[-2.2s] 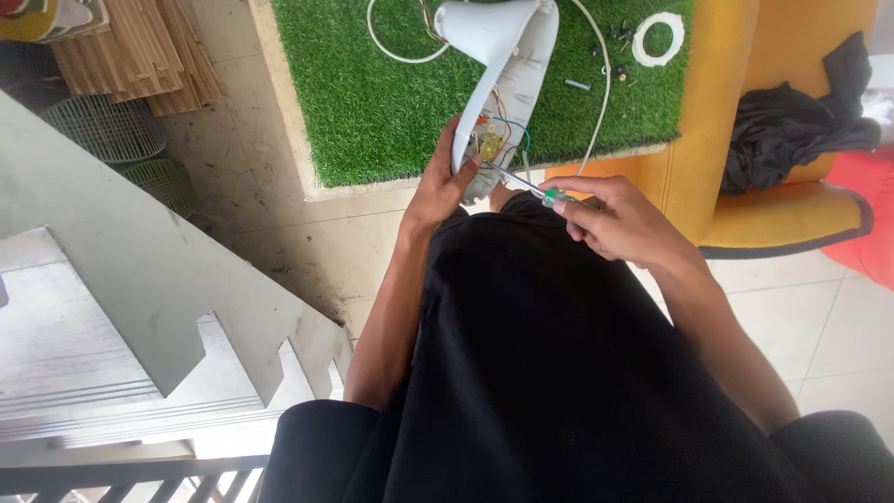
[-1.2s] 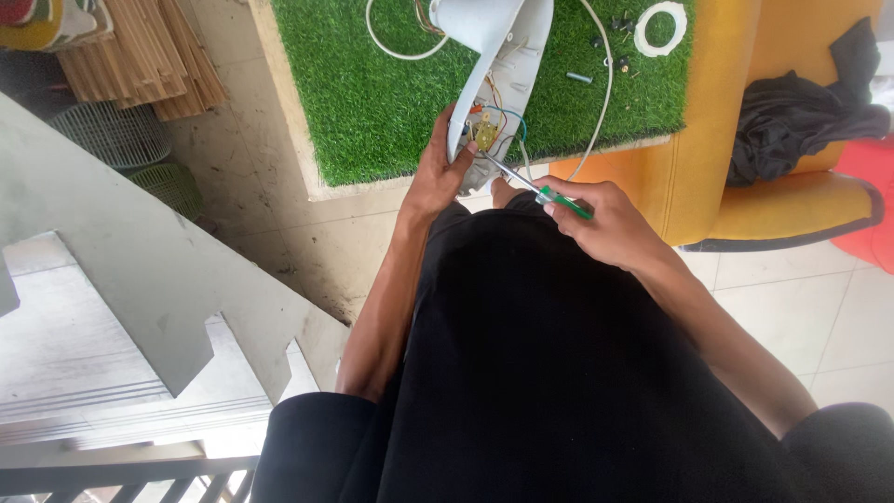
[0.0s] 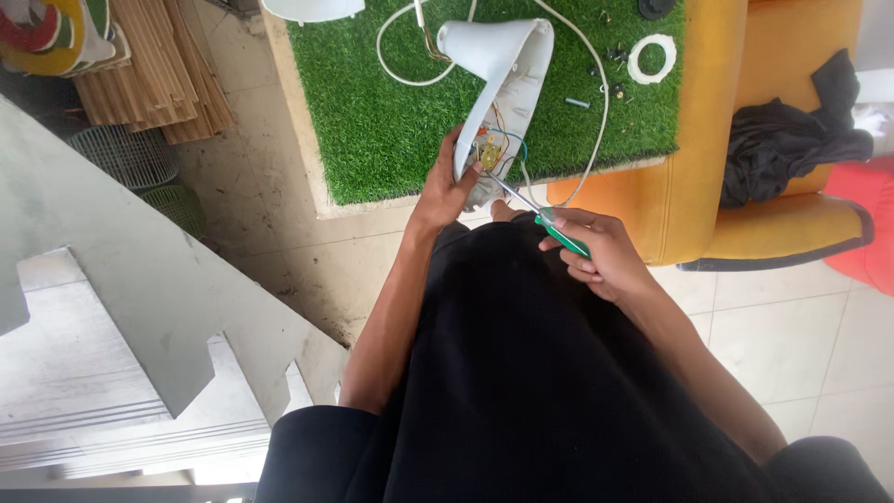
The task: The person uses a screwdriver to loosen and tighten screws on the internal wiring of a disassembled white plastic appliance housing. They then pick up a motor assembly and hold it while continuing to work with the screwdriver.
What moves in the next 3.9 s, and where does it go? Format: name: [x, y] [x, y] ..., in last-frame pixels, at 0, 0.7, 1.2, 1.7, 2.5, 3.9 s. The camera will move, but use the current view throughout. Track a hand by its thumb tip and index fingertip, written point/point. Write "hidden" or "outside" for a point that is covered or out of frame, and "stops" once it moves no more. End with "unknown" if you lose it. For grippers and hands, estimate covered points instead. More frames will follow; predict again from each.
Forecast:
green-handled screwdriver: [541, 219] [539, 219] [531, 213] [541, 207] [541, 219] [532, 202]
right hand: [565, 223]/[549, 217] [565, 231]/[545, 209] [549, 239]/[542, 212] [563, 225]/[551, 202] [557, 225]/[545, 205] [549, 226]/[532, 204]

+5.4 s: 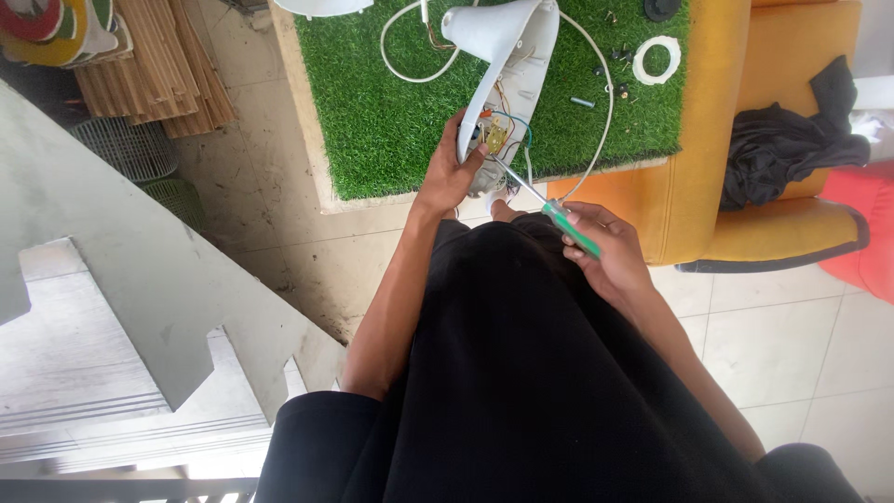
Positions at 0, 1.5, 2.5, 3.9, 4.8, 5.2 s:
green-handled screwdriver: [549, 208] [555, 190] [548, 196] [542, 197] stops
right hand: [575, 214]/[566, 204] [583, 193]/[577, 191] [561, 210]/[568, 183] [552, 224]/[562, 202] [554, 217]/[552, 209] [539, 223]/[541, 210]

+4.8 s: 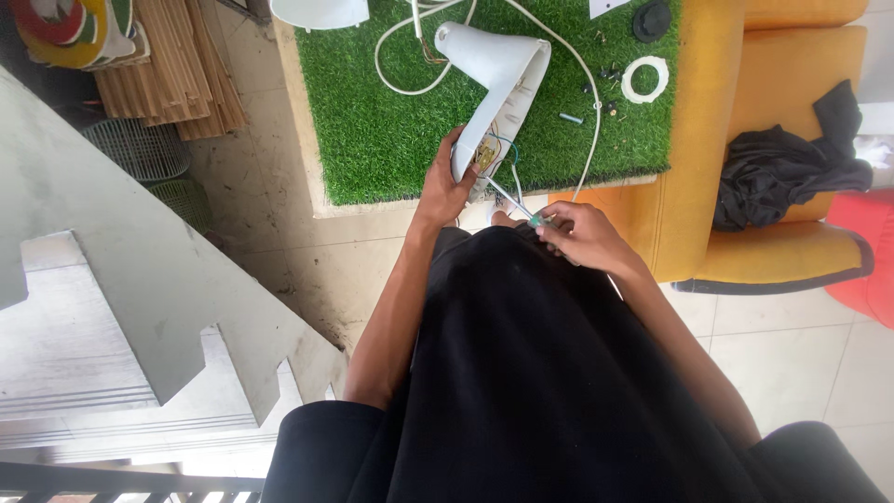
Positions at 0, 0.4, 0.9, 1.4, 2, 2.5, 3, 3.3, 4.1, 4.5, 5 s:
green-handled screwdriver: [532, 218] [533, 216] [536, 217] [556, 174] [527, 161] [521, 163] [521, 161] [525, 162] [516, 195] [504, 191] [523, 192]
right hand: [540, 231]/[539, 223] [526, 236]/[530, 223] [531, 235]/[533, 216] [531, 190]/[533, 191] [506, 175]/[505, 172] [503, 173]/[502, 175] [502, 175]/[502, 172] [507, 177]/[503, 173] [513, 200]/[498, 186] [513, 199]/[507, 195] [510, 204]/[506, 198]

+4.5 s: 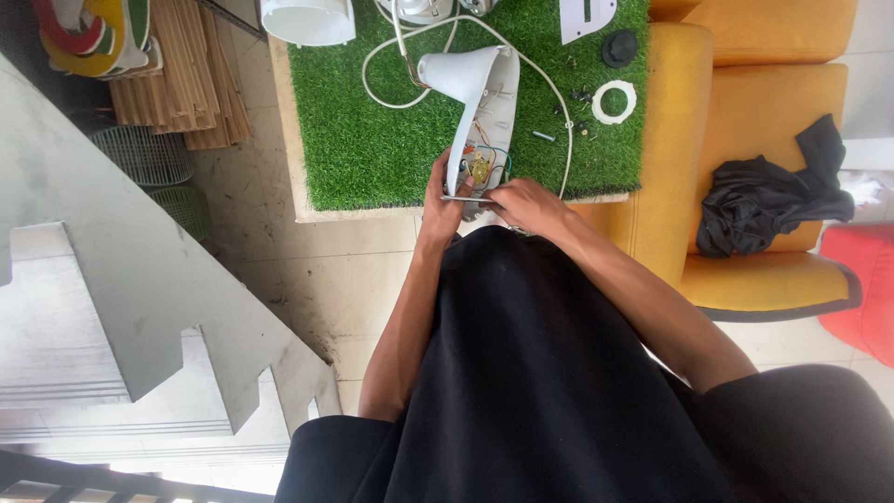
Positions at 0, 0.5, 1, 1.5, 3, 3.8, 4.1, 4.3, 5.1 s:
green-handled screwdriver: [489, 203] [506, 203] [619, 153] [597, 177] [523, 206] [531, 204] [530, 196] [528, 195] [519, 196]
right hand: [496, 211]/[491, 207] [493, 215]/[490, 209] [597, 152]/[595, 145] [588, 187]/[582, 165] [526, 227]/[517, 198] [533, 209]/[516, 192] [534, 204]/[519, 185] [534, 207]/[514, 186] [529, 214]/[512, 187]

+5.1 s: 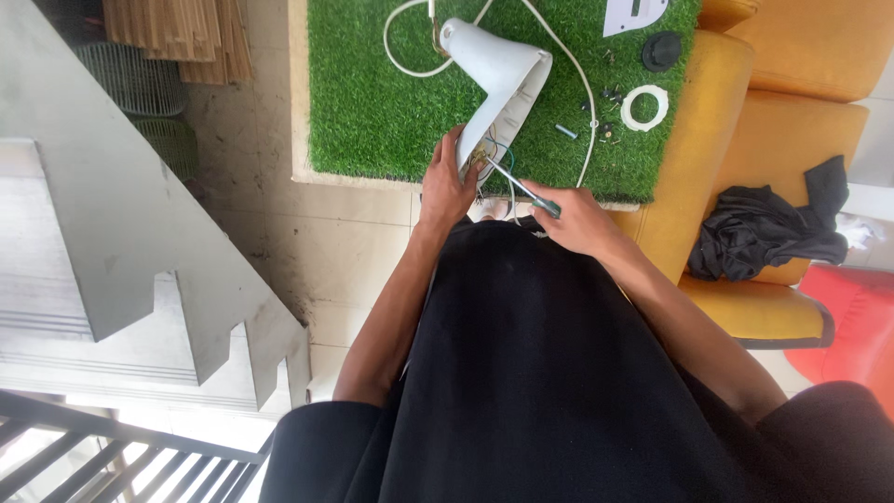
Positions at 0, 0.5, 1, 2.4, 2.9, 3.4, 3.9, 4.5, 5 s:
right hand: [535, 213]/[522, 182] [560, 207]/[539, 175] [534, 199]/[526, 175] [522, 219]/[513, 191] [543, 206]/[533, 207] [530, 206]/[530, 169] [549, 194]/[543, 177] [551, 199]/[547, 184] [550, 202]/[552, 189]

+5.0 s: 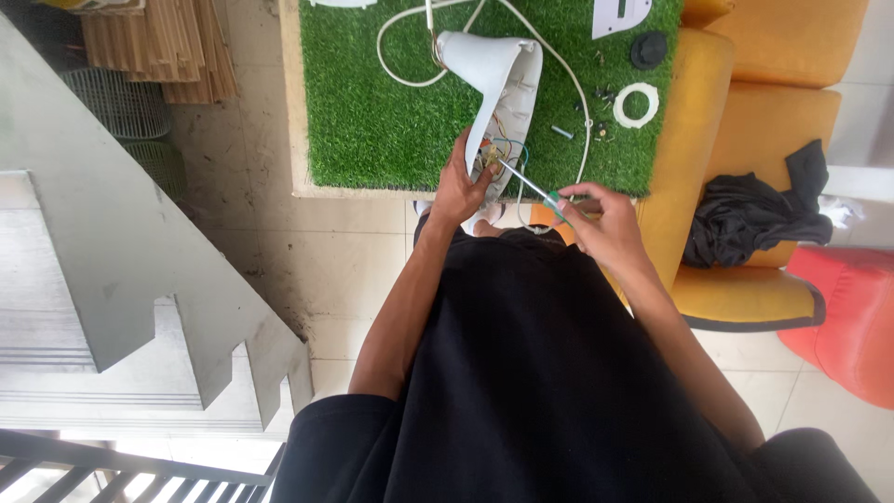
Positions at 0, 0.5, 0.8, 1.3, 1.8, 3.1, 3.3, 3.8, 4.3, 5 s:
white plastic appliance housing: [501, 109] [499, 113] [500, 111] [493, 112] [497, 118] [490, 123] stops
green-handled screwdriver: [548, 200] [541, 201] [548, 200] [533, 198] [522, 213] [505, 225] [510, 220] stops
left hand: [497, 165]/[474, 124] [495, 165]/[471, 125] [494, 166]/[471, 125] [488, 169]/[466, 126] [483, 172]/[465, 129] [474, 179]/[462, 132] stops
right hand: [561, 207]/[562, 194] [544, 220]/[544, 210] [567, 215]/[551, 196] [542, 224]/[530, 201] [538, 221]/[534, 215] [508, 252]/[511, 221] [511, 246]/[516, 220] [515, 237]/[511, 210] [517, 230]/[518, 211] [523, 225]/[520, 220]

